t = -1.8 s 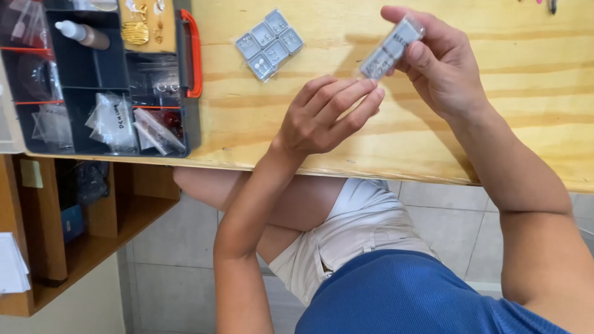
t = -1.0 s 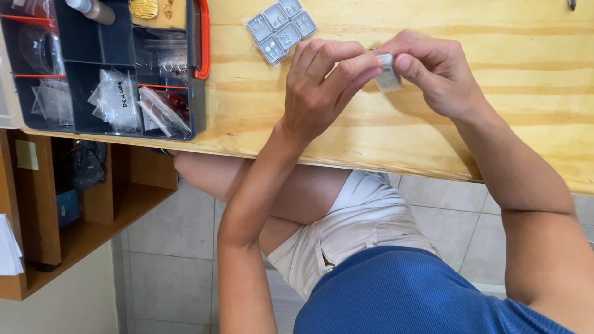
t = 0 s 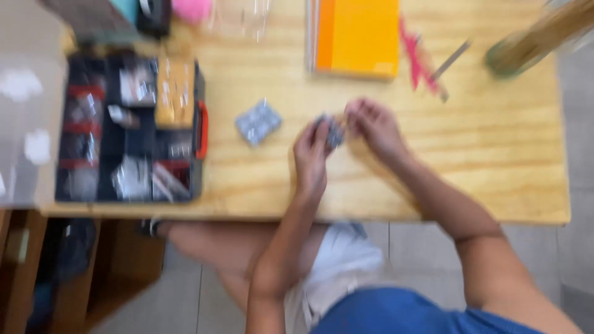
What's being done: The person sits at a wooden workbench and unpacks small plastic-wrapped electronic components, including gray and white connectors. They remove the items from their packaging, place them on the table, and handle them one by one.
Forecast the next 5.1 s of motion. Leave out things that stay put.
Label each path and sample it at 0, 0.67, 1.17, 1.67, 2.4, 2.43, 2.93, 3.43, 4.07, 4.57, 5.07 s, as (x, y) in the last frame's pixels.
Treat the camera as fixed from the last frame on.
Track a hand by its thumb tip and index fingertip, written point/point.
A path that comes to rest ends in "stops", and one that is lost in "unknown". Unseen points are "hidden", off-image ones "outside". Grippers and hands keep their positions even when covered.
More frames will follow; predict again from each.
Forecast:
small gray earring box: (325, 125) (304, 131) hidden hidden (304, 142) (304, 142) (305, 144) (304, 144) (314, 135) hidden hidden
small gray earring box: (334, 136) (315, 134) (326, 131) (318, 145) (316, 150) (317, 151) (318, 154) (316, 153) (303, 150) (291, 154) (302, 159)
clear plastic bag: (334, 129) (323, 131) (338, 127) (339, 135) (331, 140) (333, 140) (340, 142) (335, 140) (322, 140) (303, 146) (323, 145)
left hand: (325, 124)/(330, 120) (328, 129)/(331, 127) (312, 129)/(310, 118) (330, 171)/(321, 156) (320, 160)/(311, 135) (320, 160)/(311, 137) (328, 165)/(313, 141) (325, 164)/(311, 138) (314, 160)/(290, 135) (304, 161)/(275, 136) (313, 171)/(295, 140)
right hand: (351, 109)/(349, 118) (343, 123)/(347, 124) unknown

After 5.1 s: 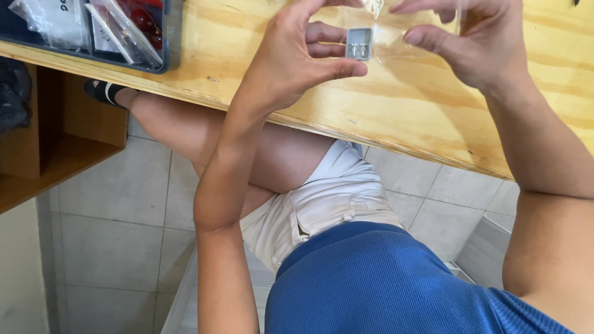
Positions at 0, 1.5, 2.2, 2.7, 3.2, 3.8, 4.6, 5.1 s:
small gray earring box: (358, 44) (428, 2) (451, 31) (467, 47) (477, 78) (475, 83) (470, 70) hidden
left hand: (371, 69)/(357, 4) outside (431, 29)/outside (447, 41)/(474, 8) (472, 62)/(489, 50) (473, 56)/(488, 36) (482, 129)/(489, 23) unknown
right hand: (403, 34)/(409, 15) (437, 4)/(447, 2) (454, 24)/outside (472, 30)/(478, 17) (490, 65)/(486, 65) (471, 69)/(483, 55) (471, 58)/(491, 44) (439, 5)/outside

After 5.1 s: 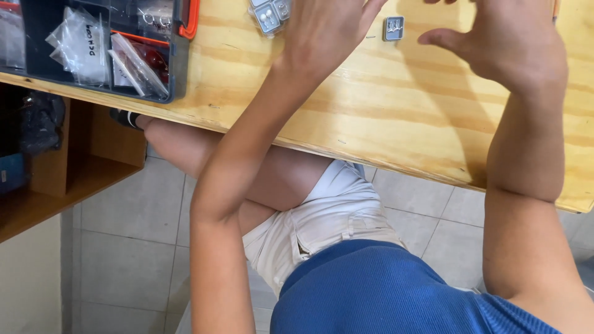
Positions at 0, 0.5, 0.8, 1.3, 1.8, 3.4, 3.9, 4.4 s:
small gray earring box: (394, 29) (399, 26) hidden (401, 80) (412, 81) (357, 37) hidden hidden
right hand: (419, 41)/(435, 7) (405, 40)/(408, 19) (414, 52)/(431, 29) (402, 124)/(430, 73) (413, 107)/(431, 77) (381, 41)/(383, 37) (404, 54)/(409, 49) (434, 76)/outside

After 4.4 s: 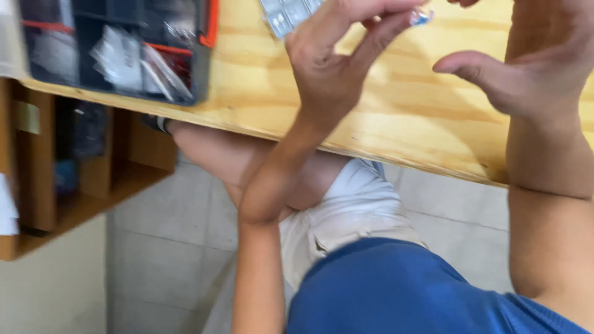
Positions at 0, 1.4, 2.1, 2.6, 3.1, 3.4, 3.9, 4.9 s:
small gray earring box: hidden hidden (375, 31) (376, 34) (373, 32) (378, 33) (389, 35) hidden
left hand: (411, 12)/(408, 7) (416, 29)/(426, 12) (373, 47)/(365, 26) (375, 45)/(361, 36) (371, 42)/(369, 22) (381, 35)/(378, 4) (388, 52)/(386, 16) (351, 76)/(342, 69)
right hand: (441, 67)/outside (431, 22)/(449, 23) unknown

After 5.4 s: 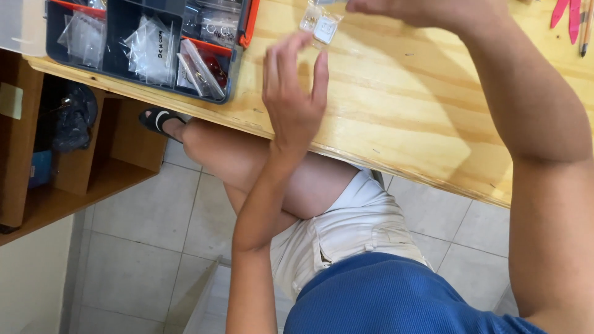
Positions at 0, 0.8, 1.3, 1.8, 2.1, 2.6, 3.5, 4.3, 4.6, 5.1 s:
white box with gold earrings: (311, 20) (398, 63) (390, 70) (388, 84) (390, 90) (390, 92) (376, 71) (369, 64) (361, 80) (347, 65)
white box with silver earrings: (325, 30) (399, 83) (400, 85) (405, 93) (407, 100) (402, 105) (392, 67) (384, 64) (377, 83) (412, 60)
small clear plastic wrapper: (320, 23) (397, 75) (398, 78) (401, 88) (408, 94) (409, 99) (405, 68) (390, 60) (376, 80) (351, 65)
left hand: (324, 54)/(309, 33) (399, 86)/(399, 46) (410, 98)/(406, 41) (410, 113)/(395, 70) (398, 95)/(393, 76) (397, 100)/(388, 80) (398, 77)/(401, 50) (385, 82)/(395, 40) (375, 100)/(390, 63) (365, 82)/(374, 43)

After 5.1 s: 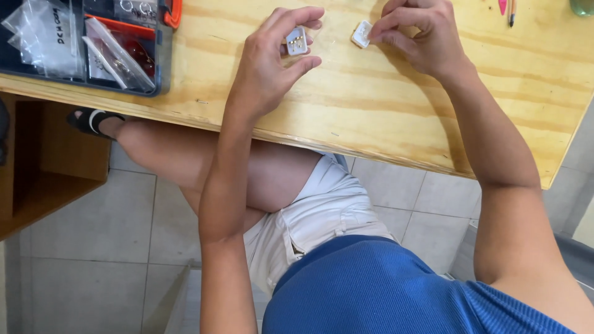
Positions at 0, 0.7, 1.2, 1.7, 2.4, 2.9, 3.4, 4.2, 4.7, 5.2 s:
white box with gold earrings: (296, 41) (303, 49) (310, 33) (329, 29) (331, 39) (320, 41) (329, 29) (357, 75) (367, 102) (370, 102)
small clear plastic wrapper: (301, 41) (322, 46) (342, 28) (351, 33) (338, 38) (291, 31) (242, 24) stops
left hand: (318, 60)/(322, 14) (330, 74)/(316, 10) (298, 23)/(300, 11) (317, 28)/(308, 17) (316, 28)/(306, 16) (270, 19)/(246, 3) (341, 41)/(324, 16) (359, 87)/(358, 55) (372, 115)/(374, 74) (376, 115)/(379, 77)
right hand: (372, 28)/(373, 34) (337, 53)/(322, 47) (364, 33)/(342, 28) (349, 35)/(351, 32) (341, 38)/(367, 41) unknown

